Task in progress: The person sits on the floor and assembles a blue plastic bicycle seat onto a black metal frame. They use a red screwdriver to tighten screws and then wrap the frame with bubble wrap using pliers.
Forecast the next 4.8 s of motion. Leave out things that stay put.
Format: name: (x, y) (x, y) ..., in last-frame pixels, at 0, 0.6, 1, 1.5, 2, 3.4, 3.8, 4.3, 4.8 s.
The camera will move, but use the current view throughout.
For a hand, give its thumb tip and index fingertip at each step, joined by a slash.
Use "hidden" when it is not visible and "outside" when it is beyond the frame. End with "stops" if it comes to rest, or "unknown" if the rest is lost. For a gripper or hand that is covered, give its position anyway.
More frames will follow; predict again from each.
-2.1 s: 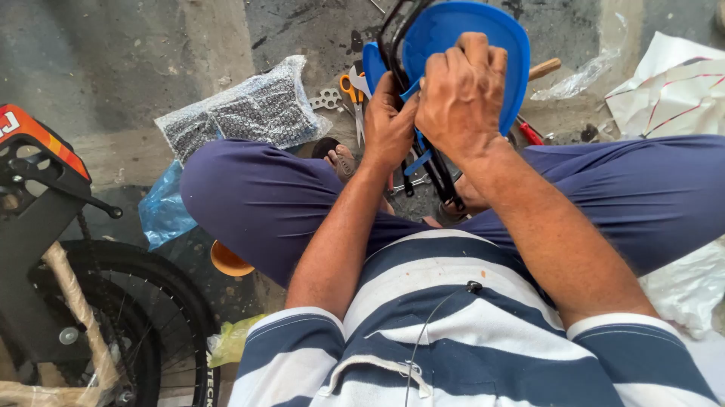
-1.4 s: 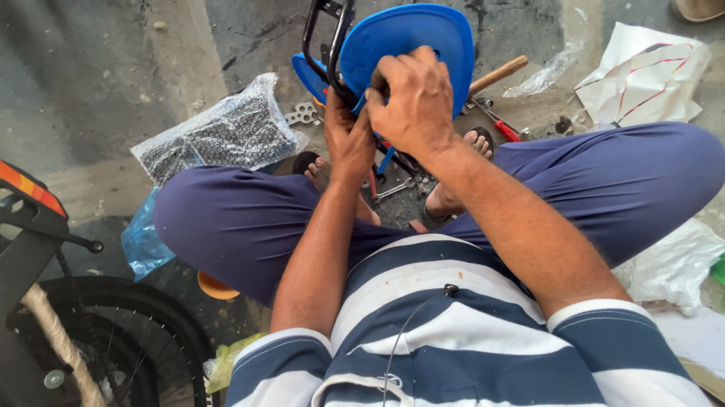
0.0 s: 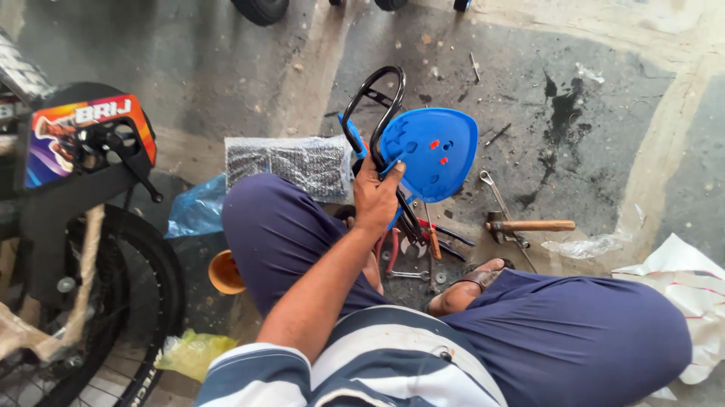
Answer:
black metal carrier frame with blue plastic panels: (406, 153) (390, 150) (392, 152) (392, 152) (394, 154) (403, 156) stops
red-handled screwdriver: hidden (441, 232) (432, 218) (440, 226) (436, 224) (440, 242) stops
left hand: (401, 165)/(395, 151) (397, 167)/(393, 156) (398, 171)/(394, 164) (398, 172)/(395, 164) (396, 173)/(393, 161) (402, 181)/(398, 171) stops

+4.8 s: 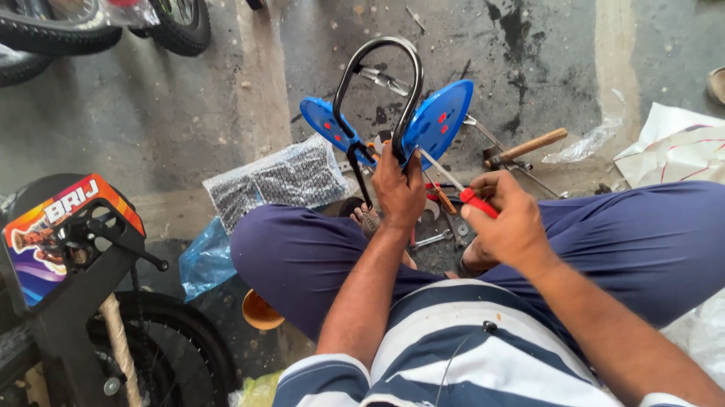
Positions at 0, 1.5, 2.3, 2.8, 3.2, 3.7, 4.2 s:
black metal carrier frame with blue plastic panels: (406, 127) (412, 129) (413, 135) (416, 132) (426, 139) (409, 181) (406, 184)
red-handled screwdriver: (467, 196) (474, 197) (476, 198) (532, 161) (513, 172) (500, 185) (497, 194)
left hand: (416, 150)/(405, 139) (422, 152)/(410, 140) (421, 153)/(409, 136) (393, 142)/(384, 127) (393, 145)/(388, 127) (423, 260)/(398, 204) (439, 269)/(423, 219)
right hand: (470, 205)/(473, 188) (481, 202)/(482, 189) (475, 202)/(474, 188) (506, 159)/(509, 172) (490, 170)/(485, 169) (476, 191)/(476, 195) (475, 199)/(474, 200)

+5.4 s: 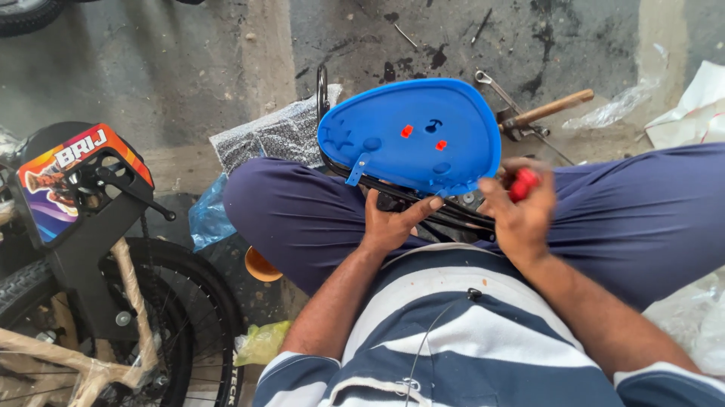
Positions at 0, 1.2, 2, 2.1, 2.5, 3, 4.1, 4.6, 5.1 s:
black metal carrier frame with blue plastic panels: (402, 153) (392, 149) (386, 146) (386, 145) (384, 145) (318, 71) (332, 129) (343, 135) (375, 128)
red-handled screwdriver: (523, 181) (452, 170) (442, 171) (443, 169) (441, 167) (553, 49) (522, 272) (522, 272) (536, 256)
left hand: (439, 200)/(429, 191) (431, 194)/(422, 179) (426, 185)/(420, 176) (425, 185)/(419, 175) (422, 181)/(417, 175) (361, 103)/(337, 89) (360, 157)/(330, 134) (374, 167)/(348, 143) (401, 167)/(374, 143)
right hand: (480, 182)/(494, 173) (435, 180)/(441, 176) (432, 174)/(438, 170) (432, 173)/(438, 170) (429, 170)/(437, 166) (533, 47)/(537, 48) (571, 219)/(576, 218) (542, 196)/(540, 194) (607, 174)/(597, 172)

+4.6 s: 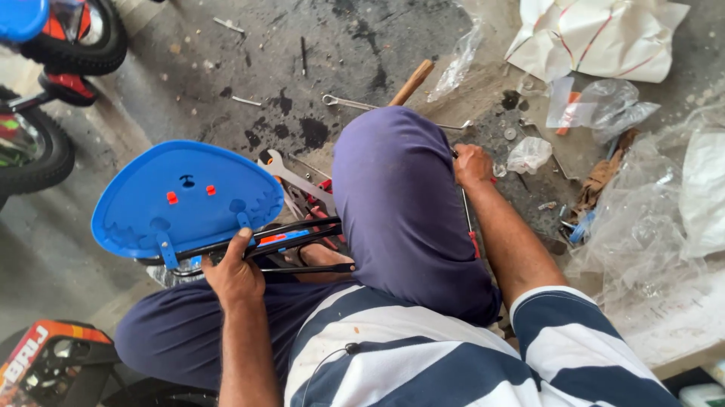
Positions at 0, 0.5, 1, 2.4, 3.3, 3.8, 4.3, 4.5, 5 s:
black metal carrier frame with blue plastic panels: (202, 220) (232, 195) (247, 183) (219, 188) (222, 192) (221, 195) (218, 204) (220, 204) (226, 210)
red-handled screwdriver: (471, 233) (440, 233) (369, 234) (264, 185) (257, 212) (258, 209) (315, 192) (334, 225) (311, 236)
left hand: (246, 232)/(217, 220) (272, 219)/(245, 204) (281, 200)/(282, 194) (263, 216)/(265, 207) (265, 215)/(267, 210) (265, 218)/(264, 211) (259, 211)/(256, 208) (260, 212)/(251, 209) (265, 216)/(252, 211)
right hand: (456, 153)/(455, 151) (493, 110)/(486, 110) (366, 199)/(361, 192) (271, 195)/(273, 188) (257, 194)/(273, 191) (258, 199)/(276, 196) (320, 186)/(318, 166) (342, 237)/(333, 204) (327, 244)/(307, 229)

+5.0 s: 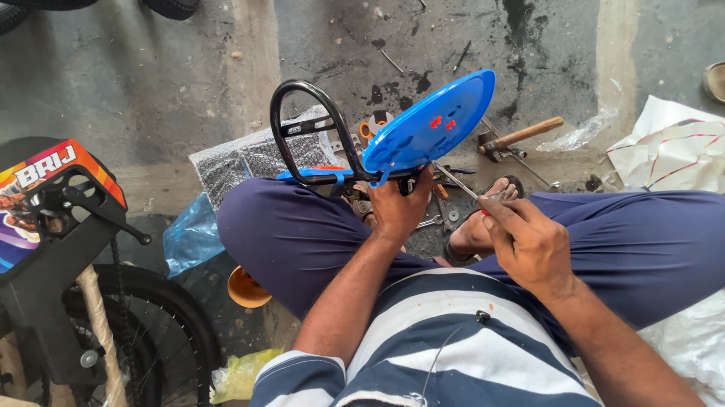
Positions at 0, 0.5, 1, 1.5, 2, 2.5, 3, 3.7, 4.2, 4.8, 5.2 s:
black metal carrier frame with blue plastic panels: (394, 145) (396, 146) (403, 152) (403, 149) (405, 153) (405, 153) (408, 158) (406, 155) (403, 154) stops
red-handled screwdriver: (481, 203) (480, 202) (485, 208) (488, 214) (486, 214) (489, 219) (488, 222) (487, 218) (486, 210) stops
right hand: (490, 217)/(484, 196) (493, 219)/(482, 200) (490, 225)/(495, 202) (490, 228)/(487, 211) (495, 224)/(496, 205) (494, 228)/(491, 212) (495, 228)/(498, 210) (487, 227)/(489, 211) (490, 222)/(498, 203) (487, 221)/(488, 205) (493, 216)/(496, 204)

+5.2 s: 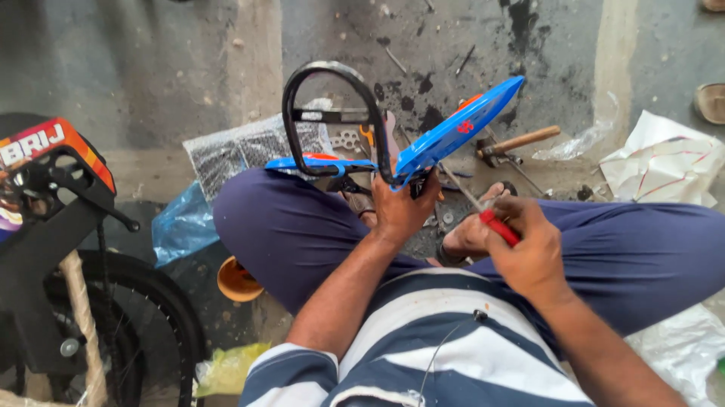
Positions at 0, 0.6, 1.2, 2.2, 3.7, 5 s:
black metal carrier frame with blue plastic panels: (406, 154) (414, 146) (401, 130) (400, 157) (478, 119) (423, 105)
red-handled screwdriver: (486, 216) (491, 219) (505, 216) (507, 160) (557, 128) (440, 208)
left hand: (436, 174)/(425, 160) (439, 175)/(430, 161) (435, 166)/(426, 155) (375, 161)/(408, 116) (421, 20)/(430, 29) (369, 73)/(388, 68)
right hand: (496, 220)/(500, 208) (492, 224)/(492, 210) (510, 225)/(519, 193) (482, 175)/(483, 170) (517, 132)/(521, 123) (537, 120)/(537, 112)

